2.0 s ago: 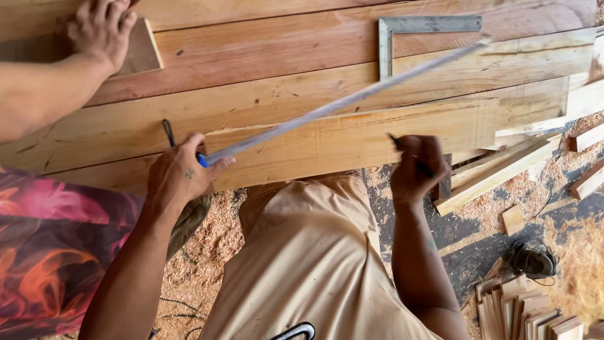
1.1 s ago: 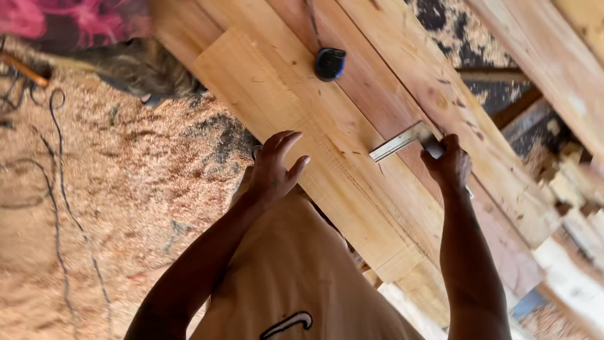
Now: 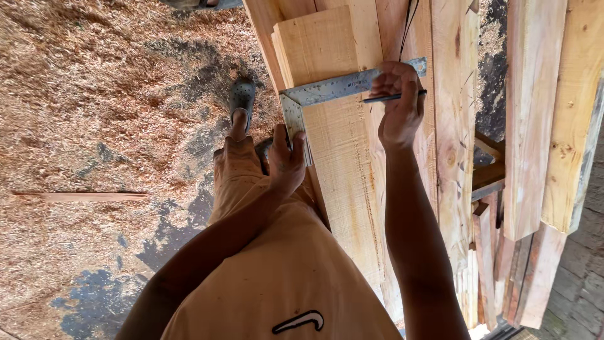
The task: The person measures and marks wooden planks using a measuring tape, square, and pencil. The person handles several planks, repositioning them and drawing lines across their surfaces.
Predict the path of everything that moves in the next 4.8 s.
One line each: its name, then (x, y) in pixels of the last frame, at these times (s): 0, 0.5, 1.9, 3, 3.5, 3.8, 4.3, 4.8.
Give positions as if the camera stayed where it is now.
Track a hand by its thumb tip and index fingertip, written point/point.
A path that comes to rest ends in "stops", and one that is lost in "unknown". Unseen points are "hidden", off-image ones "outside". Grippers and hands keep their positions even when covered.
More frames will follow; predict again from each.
metal try square: (326, 91) (322, 92) (316, 94) (186, 159) (190, 165) (270, 192) (267, 115) (262, 109)
dark blue pencil: (392, 96) (376, 80) (382, 59) hidden hidden hidden hidden (307, 124)
short yellowish wooden plank: (340, 156) (340, 156) (340, 156) (351, 148) (340, 154) (321, 167) stops
left hand: (302, 132)/(293, 138) (304, 138)/(300, 135) (305, 135)/(301, 136) (212, 203)/(216, 192) (220, 214)/(222, 209) (287, 232)/(273, 235) (322, 158)/(272, 123) (311, 150)/(268, 114)
right hand: (414, 73)/(386, 71) (403, 61)/(368, 70) (358, 63)/(362, 64) (378, 132)/(368, 140) (377, 136)/(368, 130) (292, 252)/(290, 231) (290, 125)/(305, 130) (288, 119)/(303, 126)

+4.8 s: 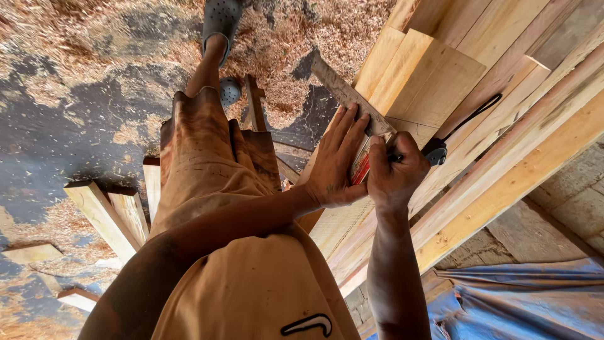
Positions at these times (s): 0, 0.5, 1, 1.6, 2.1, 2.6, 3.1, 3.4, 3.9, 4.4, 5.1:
metal try square: (363, 107) (364, 106) (363, 106) (360, 112) (361, 106) (321, 158) (296, 254) (286, 267) (276, 269) (269, 272) (266, 265)
dark blue pencil: (394, 157) (396, 156) (418, 115) (427, 114) (435, 114) (383, 251) (292, 316) (192, 296) hidden hidden hidden
short yellowish wooden plank: (354, 194) (354, 194) (354, 194) (354, 194) (354, 194) (354, 194) (354, 194) (354, 194) (329, 201) (324, 211) (325, 212)
left hand: (377, 182)/(360, 114) (376, 180)/(361, 113) (373, 182)/(363, 111) (374, 182)/(364, 114) (372, 179)/(360, 112) (287, 181)/(305, 161) (298, 245)/(300, 241) (293, 257)/(297, 253) (292, 264)/(297, 261) (285, 268)/(289, 267) (280, 260)/(286, 259)
right hand: (377, 135)/(385, 153) (378, 134)/(384, 148) (417, 87)/(406, 112) (334, 81)/(357, 90) (415, 129)/(439, 122) (397, 249)/(386, 243) (296, 325)/(298, 314) (193, 303)/(199, 292) (257, 268)/(275, 267) (250, 271)/(267, 274) (255, 270)/(267, 275)

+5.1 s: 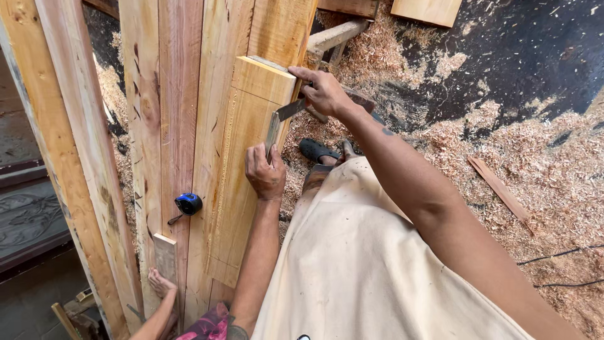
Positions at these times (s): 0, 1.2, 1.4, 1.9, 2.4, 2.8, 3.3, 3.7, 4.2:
metal try square: (287, 110) (288, 112) (288, 111) (288, 111) (287, 112) (289, 110) (287, 111) (287, 111) (306, 149)
dark blue pencil: hidden hidden hidden hidden hidden (321, 105) (306, 103) (315, 110) hidden
left hand: (273, 146)/(266, 146) (275, 146)/(267, 144) (275, 145)/(267, 144) (275, 145)/(267, 143) (275, 145)/(266, 143) (275, 143)/(266, 141) (274, 144)/(267, 144) (275, 144)/(267, 143) (280, 179)/(279, 181)
right hand: (301, 86)/(285, 65) (308, 88)/(291, 67) (307, 88)/(290, 66) (307, 88)/(291, 65) (307, 87)/(291, 65) (331, 82)/(325, 100) (306, 102)/(304, 98) (320, 104)/(311, 104) (345, 103)/(348, 115)

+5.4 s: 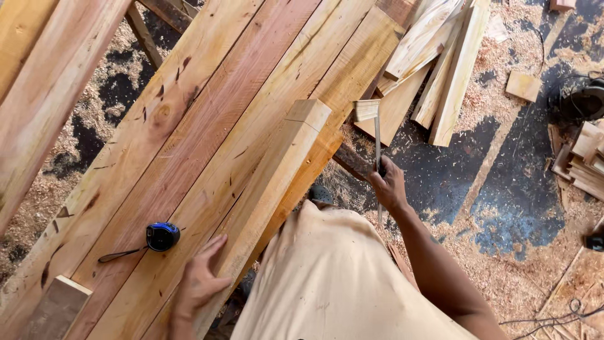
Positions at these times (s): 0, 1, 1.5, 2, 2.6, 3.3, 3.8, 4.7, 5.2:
metal try square: (377, 127) (296, 145) (293, 137) (287, 134) (290, 135) (308, 148) (394, 111) (390, 82) (333, 114)
dark blue pencil: hidden hidden (381, 148) (320, 129) (302, 131) hidden hidden hidden hidden
short yellowish wooden plank: (260, 210) (234, 232) (234, 211) (230, 206) (232, 209) (227, 227) (239, 224) (256, 216) (267, 219)
left hand: (233, 272)/(224, 233) (247, 165)/(237, 153) (258, 148)/(252, 137) (265, 152)/(251, 135) (269, 152)/(255, 137) (273, 167)/(243, 143) (278, 213)/(247, 162) (193, 285)/(199, 291) (251, 214)/(219, 216)
right hand: (375, 172)/(379, 175) (319, 180)/(329, 171) (382, 131)/(372, 131) (334, 118)/(320, 125) (299, 132)/(294, 126) (339, 165)/(337, 177) (397, 159)/(388, 167) (399, 126)/(393, 134) (365, 142)/(362, 145)

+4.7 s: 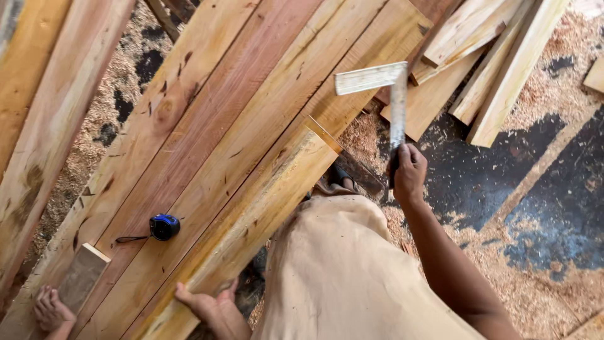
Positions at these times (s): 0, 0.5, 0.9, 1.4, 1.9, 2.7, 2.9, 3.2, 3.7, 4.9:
metal try square: (399, 94) (327, 128) (275, 173) (278, 172) (280, 168) (279, 165) (282, 168) (285, 169) (352, 111) (376, 109)
short yellowish wooden plank: (250, 217) (252, 227) (265, 209) (265, 209) (265, 209) (265, 209) (265, 209) (265, 209) (258, 217) (250, 214)
left hand: (176, 282)/(188, 283) (234, 224)/(205, 222) (247, 180)/(238, 174) (251, 183)/(240, 172) (255, 179)/(241, 167) (255, 179)/(241, 167) (256, 178)/(241, 167) (255, 178)/(241, 166) (271, 252)/(234, 205) (251, 230)/(225, 212)
right hand: (403, 146)/(395, 154) (359, 163)/(357, 164) (314, 192)/(313, 189) (322, 199)/(322, 193) (324, 193)/(323, 187) (282, 155)/(276, 149) (286, 167)/(288, 167) (328, 194)/(335, 192) (370, 165)/(362, 168) (390, 161)/(382, 173)

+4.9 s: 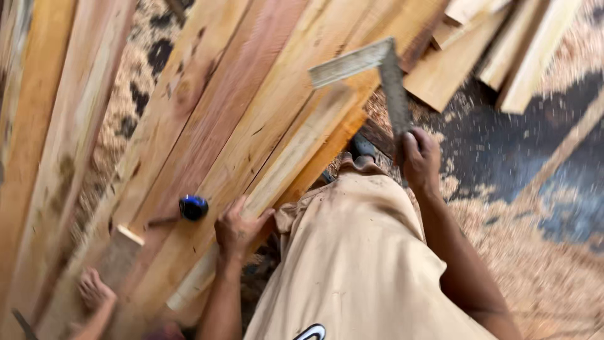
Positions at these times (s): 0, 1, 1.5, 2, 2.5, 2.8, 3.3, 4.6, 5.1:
metal try square: (393, 76) (473, 120) outside (545, 117) (339, 110) (325, 117) (325, 119) (321, 119) (326, 120)
short yellowish wooden plank: (269, 194) (279, 178) (446, 63) (294, 180) (273, 192) (289, 177) stops
left hand: (272, 209)/(245, 193) (250, 219)/(232, 211) (452, 65)/(422, 72) (385, 153)/(382, 111) (313, 180)/(277, 148) (283, 125)/(274, 118) (291, 126)/(285, 128) stops
right hand: (409, 130)/(401, 143) (459, 168)/(449, 171) (565, 178)/(553, 177) (516, 160)/(506, 159) (366, 141)/(367, 145) (354, 141)/(359, 145) (355, 143)/(362, 140) (351, 118)/(347, 106) (344, 120)/(336, 119)

